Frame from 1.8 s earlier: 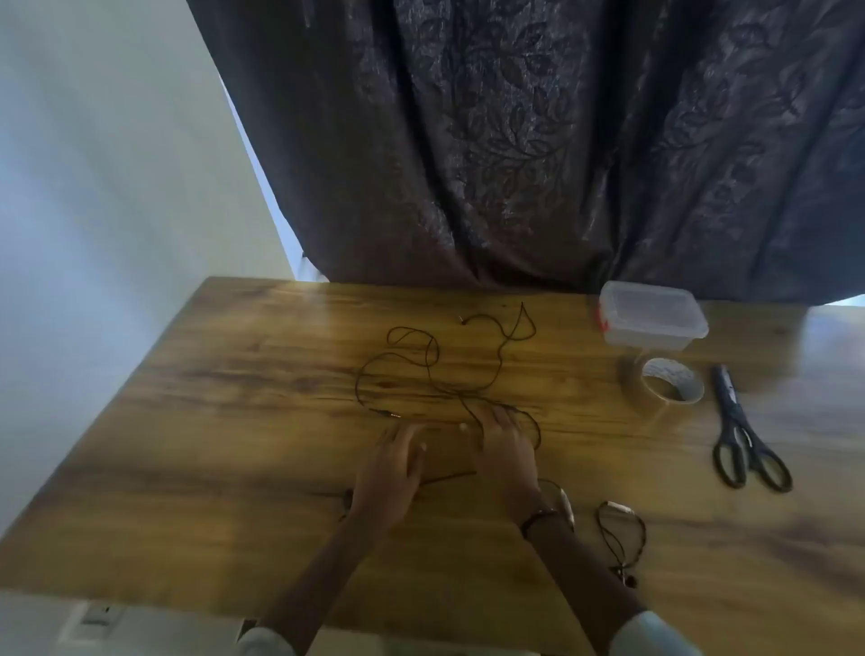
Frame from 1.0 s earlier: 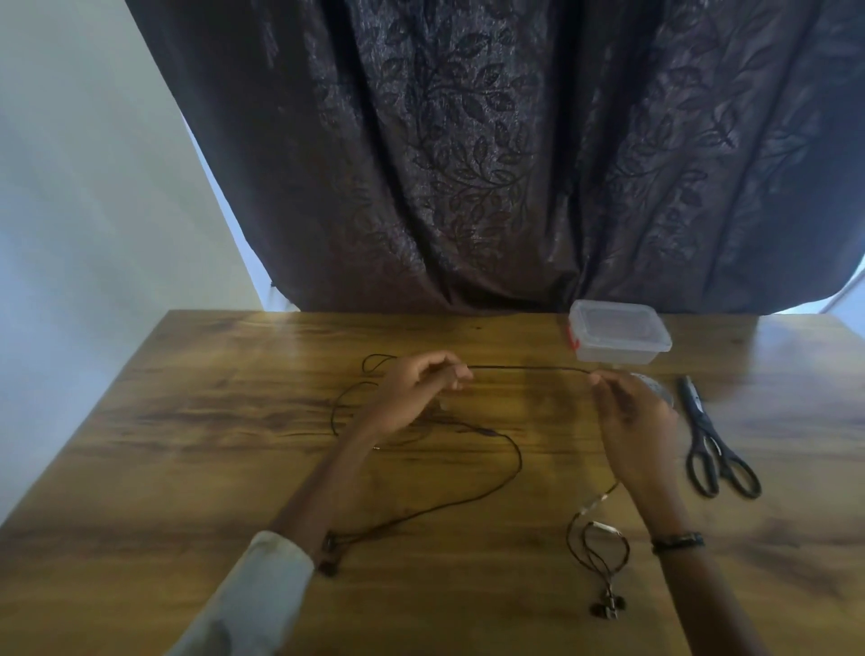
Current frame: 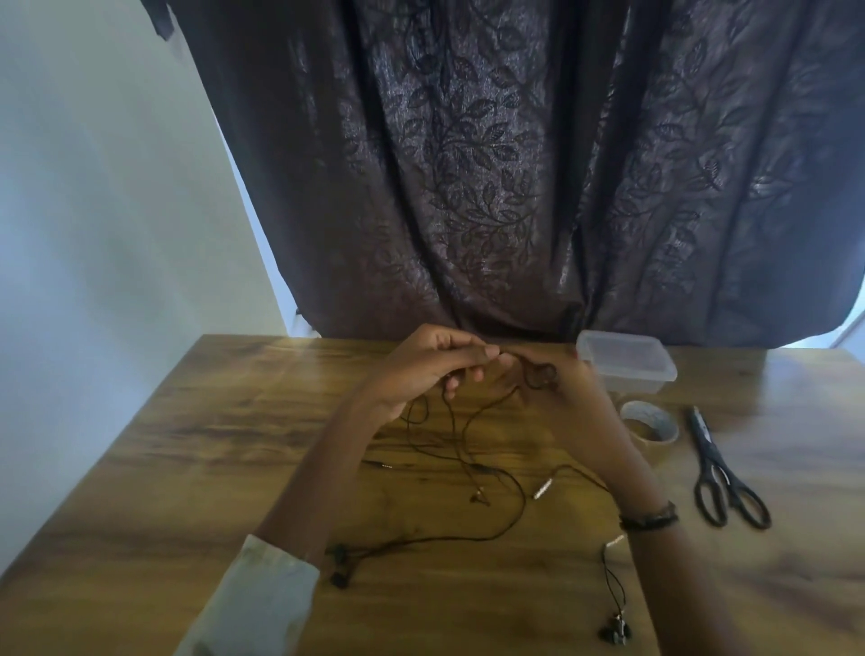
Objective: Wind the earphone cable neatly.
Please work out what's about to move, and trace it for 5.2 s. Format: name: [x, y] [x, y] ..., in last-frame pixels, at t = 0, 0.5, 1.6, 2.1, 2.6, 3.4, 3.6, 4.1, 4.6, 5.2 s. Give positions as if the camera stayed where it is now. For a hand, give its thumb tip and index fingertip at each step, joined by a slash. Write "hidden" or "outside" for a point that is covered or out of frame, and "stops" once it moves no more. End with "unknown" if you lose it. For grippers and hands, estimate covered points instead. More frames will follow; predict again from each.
dark earphones with silver fittings: [507, 396] [519, 442] [530, 492] [476, 407] [561, 439] [460, 382] [491, 383] [472, 385] [482, 397] [463, 398]
left hand: [496, 351]/[504, 365] [478, 361]/[488, 371] [470, 326]/[489, 343] [450, 317]/[458, 281] [476, 354]/[513, 364] [449, 324]/[464, 279] [445, 331]/[457, 282] [451, 340]/[474, 294] [476, 386]/[524, 372] [457, 356]/[490, 409]
right hand: [509, 378]/[488, 362] [535, 451]/[570, 348] [515, 356]/[503, 368] [477, 419]/[475, 428] [478, 340]/[495, 348] [455, 404]/[455, 413] [486, 397]/[486, 406] [469, 412]/[483, 428] [487, 344]/[496, 341] [482, 362]/[462, 353]

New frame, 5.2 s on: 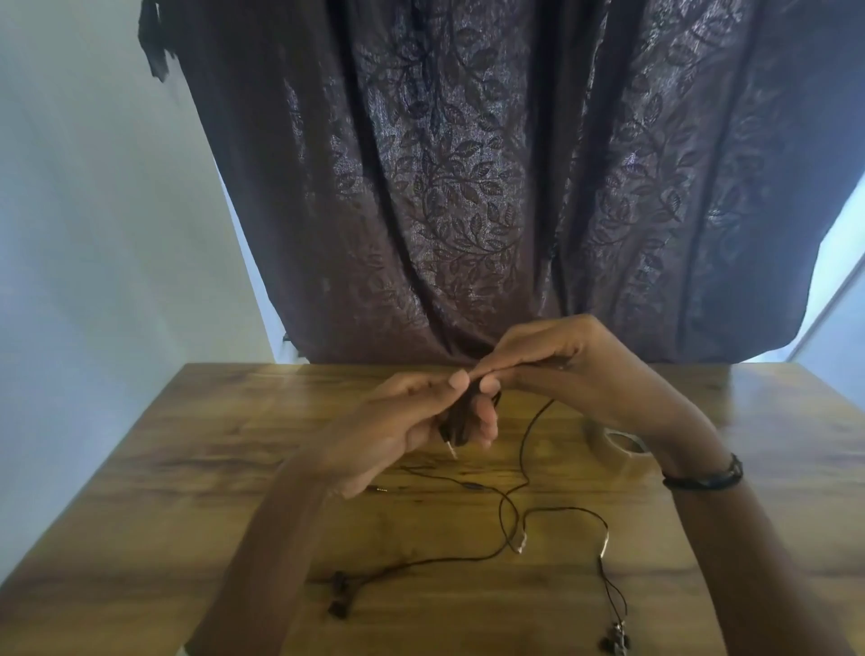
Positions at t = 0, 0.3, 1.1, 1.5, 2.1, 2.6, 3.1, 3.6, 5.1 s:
dark earphones with silver fittings: [466, 413] [485, 394] [454, 386] [452, 380] [474, 397] [455, 397] [469, 408] [492, 405] [480, 374]
left hand: [466, 370]/[500, 417] [466, 342]/[475, 367] [455, 360]/[474, 339] [457, 363]/[483, 342] [464, 361]/[474, 401] [435, 342]/[484, 404] [476, 383]/[514, 417] [479, 366]/[476, 409] [485, 362]/[497, 398]
right hand: [489, 375]/[469, 367] [499, 351]/[482, 355] [472, 423]/[473, 440] [496, 416]/[486, 428] [491, 358]/[469, 339] [488, 381]/[466, 364] [494, 386]/[466, 364] [511, 348]/[498, 362] [474, 388]/[499, 400]

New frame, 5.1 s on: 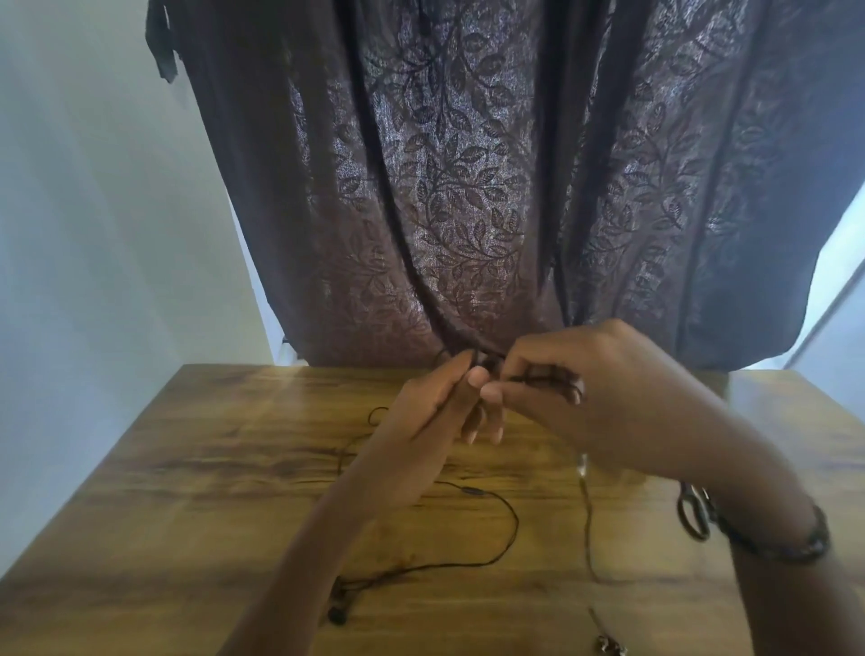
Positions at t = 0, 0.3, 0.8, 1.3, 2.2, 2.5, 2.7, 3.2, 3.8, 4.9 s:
dark earphones with silver fittings: [487, 379] [494, 397] [478, 399] [485, 404] [441, 376] [474, 364] [498, 394] [492, 398] [454, 388] [489, 415]
left hand: [492, 367]/[503, 403] [487, 366]/[481, 423] [462, 348]/[462, 411] [474, 356]/[489, 419] [443, 344]/[468, 325] [488, 374]/[512, 373] [491, 376]/[522, 420] [456, 339]/[467, 393] [452, 343]/[482, 362] [481, 369]/[495, 404]
right hand: [482, 393]/[505, 405] [502, 362]/[498, 373] [496, 377]/[477, 364] [498, 376]/[477, 366] [486, 449]/[487, 456] [481, 425]/[480, 433] [498, 379]/[511, 391] [512, 365]/[500, 368] [460, 452]/[462, 473] [508, 372]/[499, 359]

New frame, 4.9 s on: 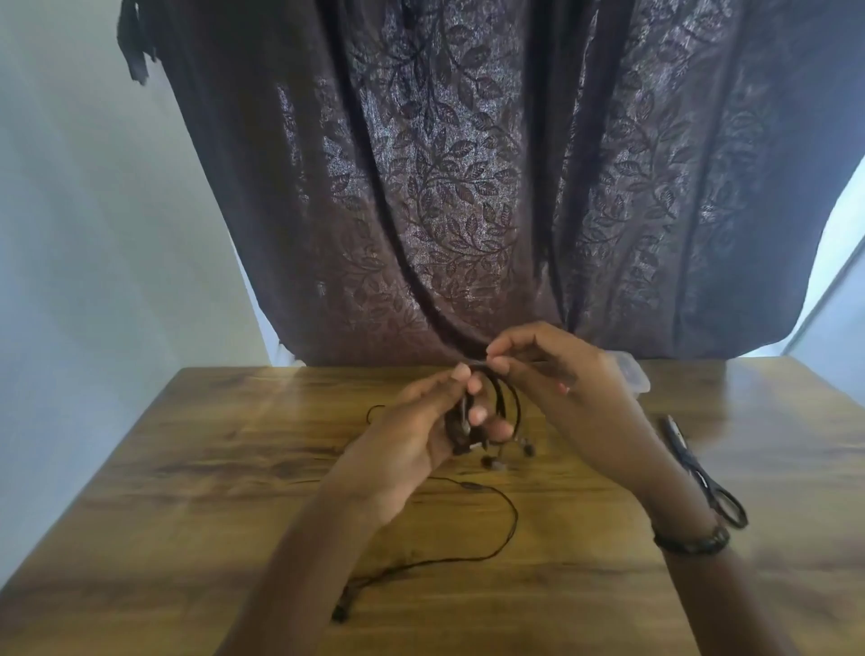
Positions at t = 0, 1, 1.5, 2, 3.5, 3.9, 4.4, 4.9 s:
dark earphones with silver fittings: [480, 410] [462, 386] [471, 421] [457, 405] [483, 393] [488, 389] stops
left hand: [471, 364]/[485, 399] [451, 357]/[474, 376] [474, 375]/[463, 406] [459, 355]/[451, 393] [444, 366]/[497, 395] [490, 373]/[502, 376] [481, 367]/[500, 340] [483, 360]/[498, 330]
right hand: [498, 366]/[489, 353] [456, 431]/[443, 434] [474, 412]/[462, 337] [494, 401]/[472, 419] [494, 361]/[500, 407] [484, 359]/[509, 397] [542, 360]/[510, 365] [527, 360]/[505, 347]

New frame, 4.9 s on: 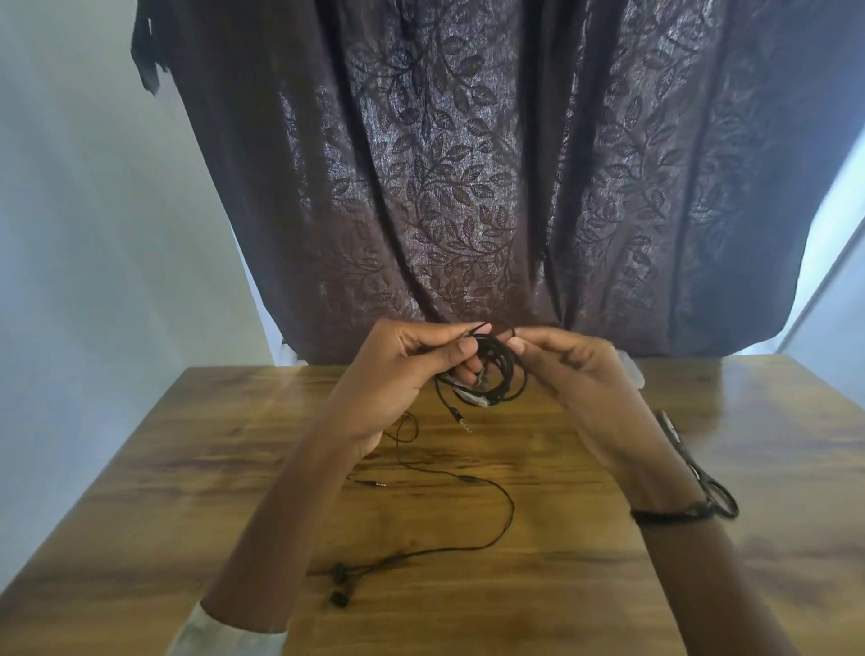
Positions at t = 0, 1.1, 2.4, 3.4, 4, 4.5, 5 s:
dark earphones with silver fittings: [484, 373] [504, 369] [487, 374] [472, 379] [512, 406] [540, 444] [555, 514]
left hand: [473, 348]/[488, 320] [462, 361]/[491, 318] [447, 347]/[469, 306] [457, 354]/[455, 322] [482, 390]/[502, 383] [549, 462]/[550, 452] [547, 513]/[555, 514]
right hand: [515, 348]/[495, 337] [504, 358]/[495, 350] [518, 334]/[470, 353] [504, 406]/[504, 403] [527, 396]/[509, 391] [553, 441]/[542, 433] [564, 522]/[557, 528]

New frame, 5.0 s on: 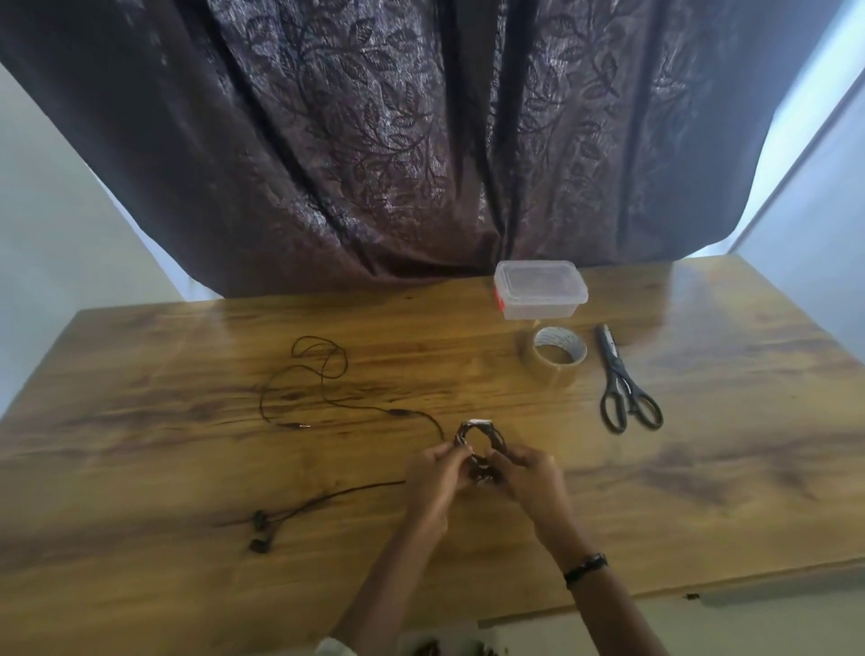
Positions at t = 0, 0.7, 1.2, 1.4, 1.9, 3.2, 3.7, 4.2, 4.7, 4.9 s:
dark earphones with silver fittings: [480, 445] [480, 458] [482, 457] [467, 461] stops
black wired earphones: [396, 411] [396, 411] [396, 411] [396, 411] [344, 405] [329, 427] [337, 414] [351, 384] [354, 373] [360, 367]
left hand: [470, 447]/[476, 449] [465, 440]/[452, 438] [467, 437]/[469, 446] [409, 449]/[411, 446] [299, 439]/[306, 431] [281, 328]/[299, 305] [249, 268]/[232, 215] [289, 311]/[313, 277] [258, 282]/[289, 266] [235, 266]/[262, 238]
right hand: [489, 452]/[481, 458] [495, 441]/[500, 450] [505, 435]/[497, 431] [479, 426]/[473, 420] [350, 407]/[340, 404] [312, 318]/[300, 319] [283, 346]/[281, 340] [277, 243]/[282, 245] [293, 228]/[290, 237] [292, 256]/[285, 266]

